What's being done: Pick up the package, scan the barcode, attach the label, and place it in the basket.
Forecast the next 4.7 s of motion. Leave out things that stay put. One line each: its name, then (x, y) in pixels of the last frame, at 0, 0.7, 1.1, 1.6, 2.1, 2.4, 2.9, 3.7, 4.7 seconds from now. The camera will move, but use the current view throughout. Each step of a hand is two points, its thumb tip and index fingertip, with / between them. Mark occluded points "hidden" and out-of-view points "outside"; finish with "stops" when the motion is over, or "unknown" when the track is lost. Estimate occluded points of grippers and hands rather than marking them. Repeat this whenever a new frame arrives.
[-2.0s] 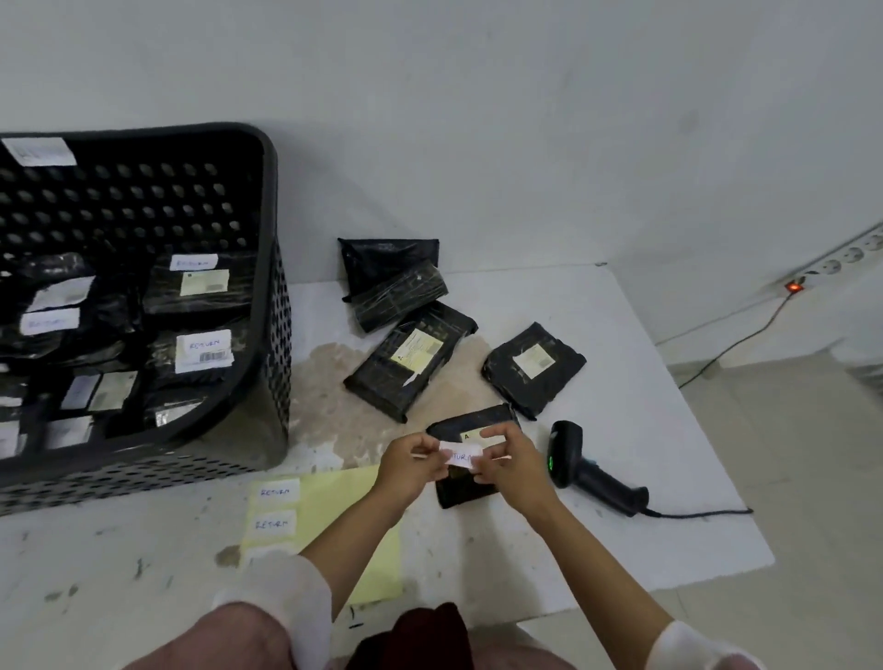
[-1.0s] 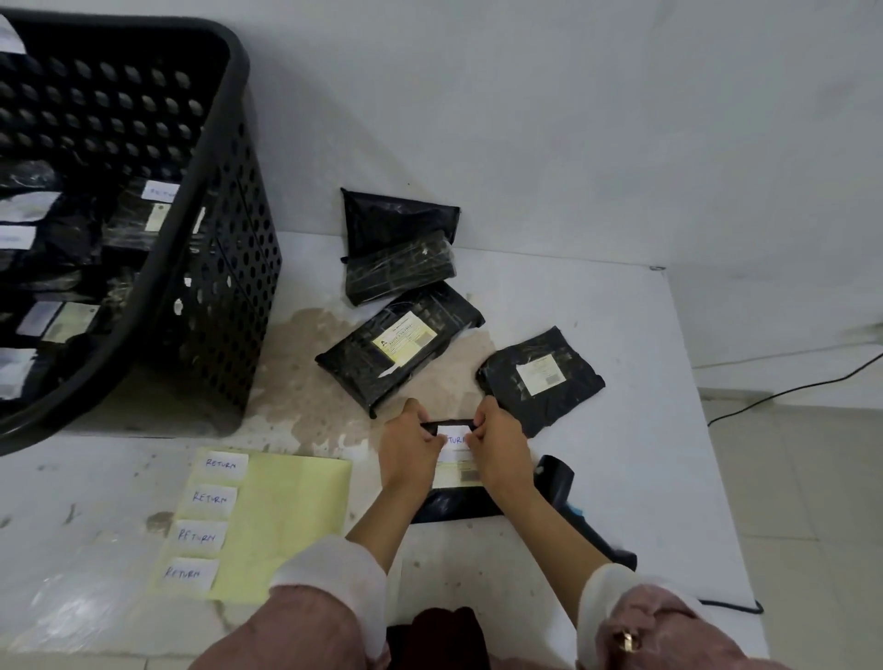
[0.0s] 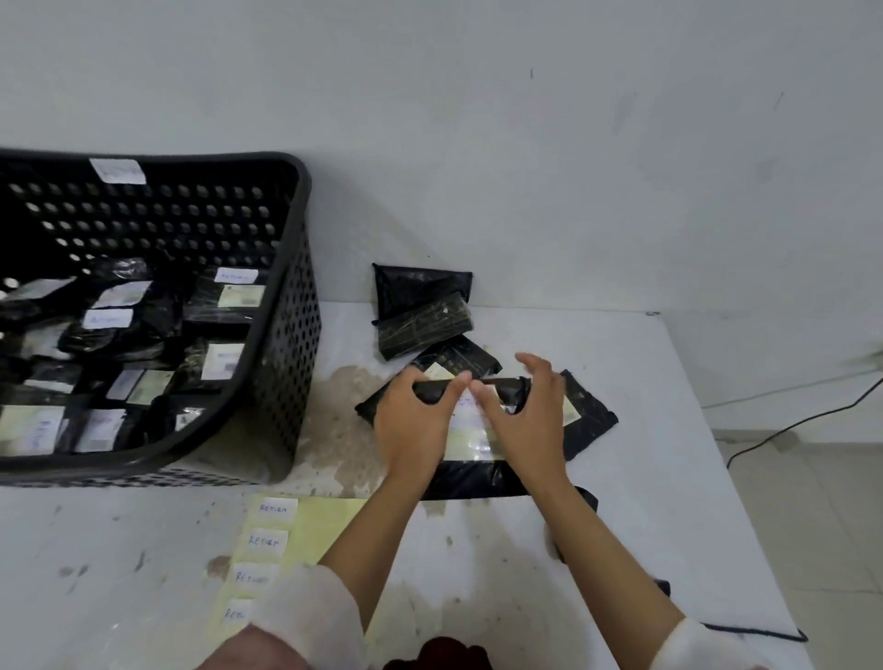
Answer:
black rectangular package: (470, 439) (190, 347) (100, 346) (177, 403) (202, 422) (202, 420) hidden hidden hidden
white RETURN label: (469, 398) (173, 286) (88, 287) (195, 384) (208, 403) (211, 401) hidden hidden hidden
black square package: (577, 413) (577, 413) (577, 413) (577, 413) (577, 413) (577, 413) (577, 413) (556, 421) (534, 446)
black barcode scanner: (586, 511) (586, 511) (586, 511) (586, 511) (586, 511) (586, 511) (586, 511) (595, 543) (656, 438)
left hand: (467, 370)/(435, 395) (175, 278)/(145, 262) (41, 243)/(71, 259) (166, 362)/(168, 368) (177, 382)/(191, 386) (206, 395)/(228, 372) (280, 226)/(308, 210) (544, 489)/(551, 445) (523, 535)/(521, 475)
right hand: (473, 381)/(508, 356) (255, 239)/(262, 290) (168, 256)/(173, 267) (179, 272)/(212, 274) (178, 271)/(215, 278) (183, 268)/(214, 286) (277, 341)/(286, 316) (592, 567)/(598, 540) (627, 411)/(640, 450)

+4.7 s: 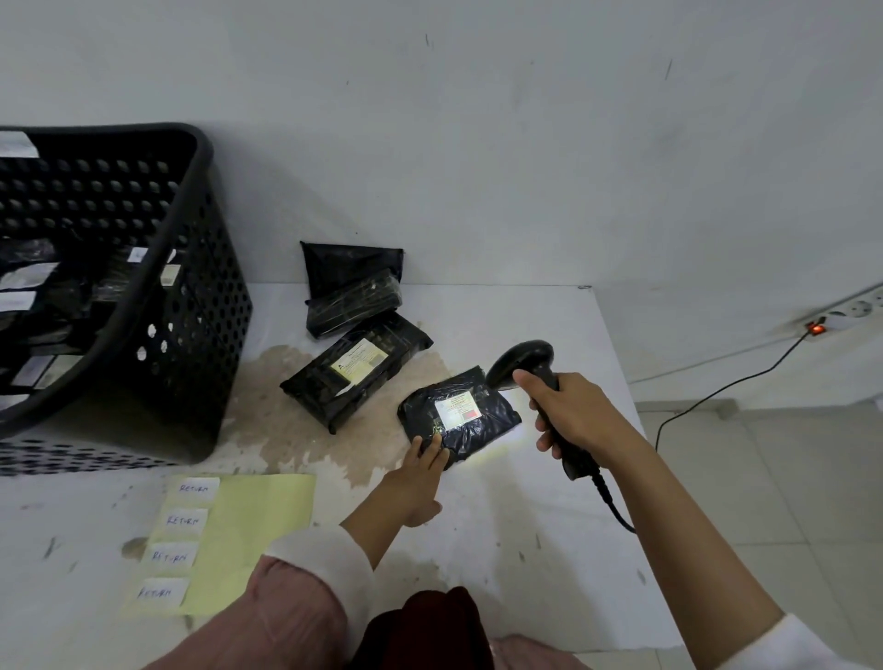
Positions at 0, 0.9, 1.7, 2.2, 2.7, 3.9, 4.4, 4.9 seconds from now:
black square package: (459, 416) (453, 421) (435, 449) stops
white RETURN label: (160, 593) (160, 593) (160, 593) hidden hidden (38, 543) (223, 502) (434, 509)
black barcode scanner: (545, 394) (537, 459) (522, 492) stops
left hand: (440, 499)/(442, 442) (433, 496)/(438, 446) (258, 537)/(258, 524) (189, 591)/(165, 575) (160, 572)/(169, 567) (41, 542)/(49, 539) (210, 513)/(221, 492) (337, 517)/(349, 482)
right hand: (518, 369)/(533, 407) (518, 463)/(535, 463) (528, 501)/(550, 478) (195, 609)/(201, 559) (190, 621)/(193, 562) (147, 603)/(170, 562) (194, 507)/(222, 487) (421, 512)/(434, 503)

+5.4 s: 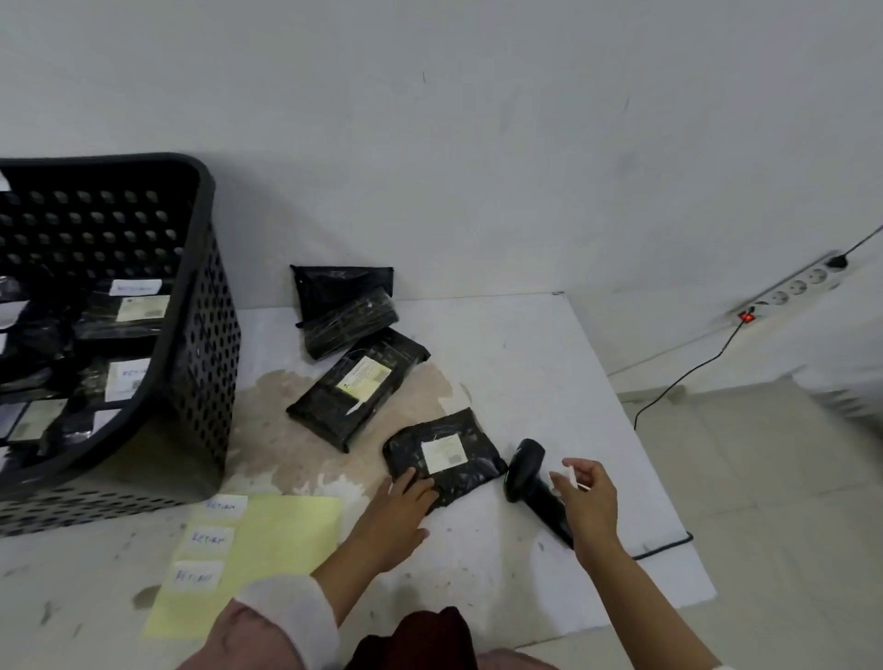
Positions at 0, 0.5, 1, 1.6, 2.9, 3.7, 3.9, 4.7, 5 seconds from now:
black square package: (444, 457) (414, 486) (414, 486) (414, 486) (415, 478) (413, 483) (415, 484) (414, 486) (417, 491)
white RETURN label: (570, 478) (468, 444) (425, 404) (386, 447) (382, 450) (388, 454) (389, 454) (389, 458) (390, 463)
left hand: (429, 521)/(437, 481) (434, 463)/(423, 469) (412, 410)/(411, 402) (364, 453)/(365, 452) (363, 457)/(360, 447) (362, 464)/(364, 449) (368, 468)/(364, 437) (380, 496)/(358, 447) (382, 461)/(352, 453)
right hand: (552, 474)/(560, 466) (463, 441)/(469, 434) (431, 400)/(436, 402) (405, 444)/(408, 445) (388, 498)/(393, 439) (407, 507)/(403, 451) (406, 507)/(402, 450) (408, 508)/(402, 451) (418, 515)/(403, 454)

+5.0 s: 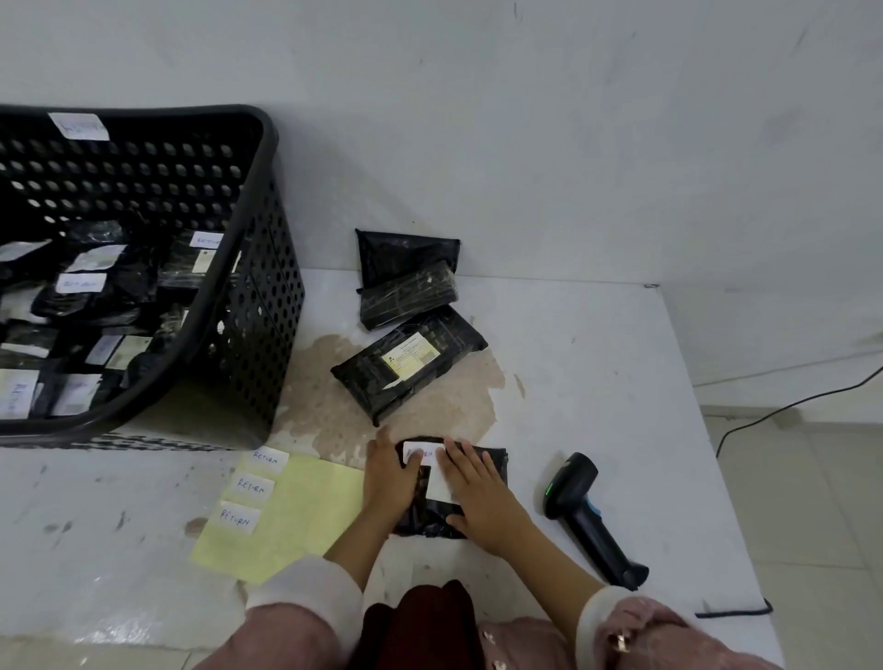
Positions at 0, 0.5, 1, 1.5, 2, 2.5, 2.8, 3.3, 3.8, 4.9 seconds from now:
black square package: (447, 488) (479, 454) (347, 409) outside (58, 308) (175, 307) (160, 299) (119, 380) (128, 382) (103, 369)
white RETURN label: (422, 453) (457, 393) (341, 316) outside (62, 262) (172, 281) (169, 265) (131, 359) (136, 359) (138, 328)
left hand: (417, 448)/(390, 432) (437, 373)/(448, 378) (320, 279)/(340, 307) outside (60, 264)/(89, 266) (169, 286)/(150, 283) (168, 266)/(148, 261) (119, 373)/(133, 352) (137, 367)/(145, 318) (102, 351)/(81, 357)
right hand: (446, 509)/(440, 444) (471, 380)/(490, 400) (368, 291)/(402, 329) (186, 221)/(182, 184) (183, 277)/(196, 248) (197, 279)/(203, 258) (198, 284)/(205, 258) (190, 281)/(201, 258) (185, 272)/(204, 257) (200, 281)/(206, 255)

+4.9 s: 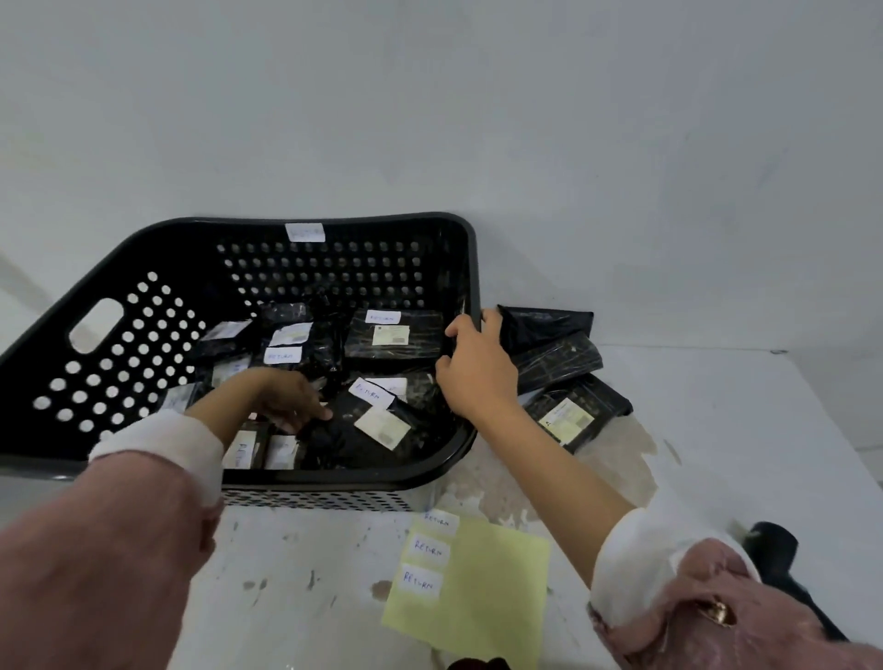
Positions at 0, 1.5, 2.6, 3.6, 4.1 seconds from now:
white RETURN label: (371, 394) (354, 419) stops
long black package with yellow label: (568, 420) (568, 426) (640, 513) stops
black barcode scanner: (782, 569) (788, 580) (834, 472) (876, 469) (797, 508)
left hand: (332, 414)/(314, 419) (564, 472)/(515, 420) (631, 574)/(574, 489) stops
right hand: (450, 354)/(451, 332) (771, 598)/(781, 561) (794, 436)/(823, 494) (860, 426)/(876, 486) (789, 487)/(805, 504)

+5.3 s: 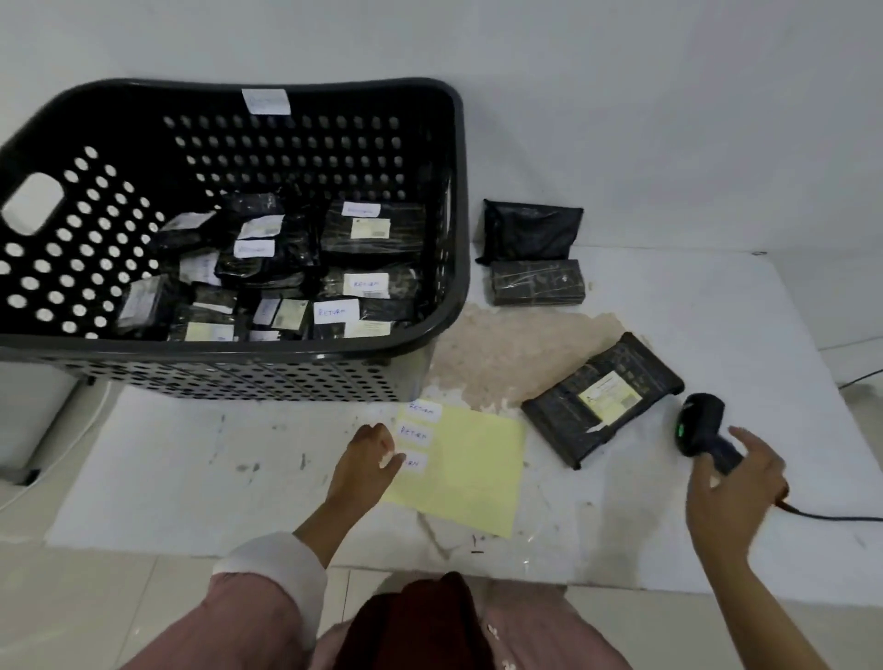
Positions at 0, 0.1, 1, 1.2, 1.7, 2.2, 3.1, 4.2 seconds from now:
white RETURN label: (410, 461) (410, 461) hidden hidden hidden (378, 451) (387, 406) (708, 437)
left hand: (402, 454)/(389, 451) (403, 464)/(391, 457) (424, 464)/(410, 450) (417, 457)/(413, 457) (403, 453)/(406, 454) (379, 451)/(380, 454) (387, 428)/(395, 422) (565, 443)/(576, 393)
right hand: (704, 459)/(731, 434) (643, 462)/(655, 437) (447, 502)/(460, 452) (432, 510)/(446, 465) (422, 548)/(426, 502) (416, 488)/(418, 446) (391, 413)/(396, 427) (715, 437)/(711, 437)

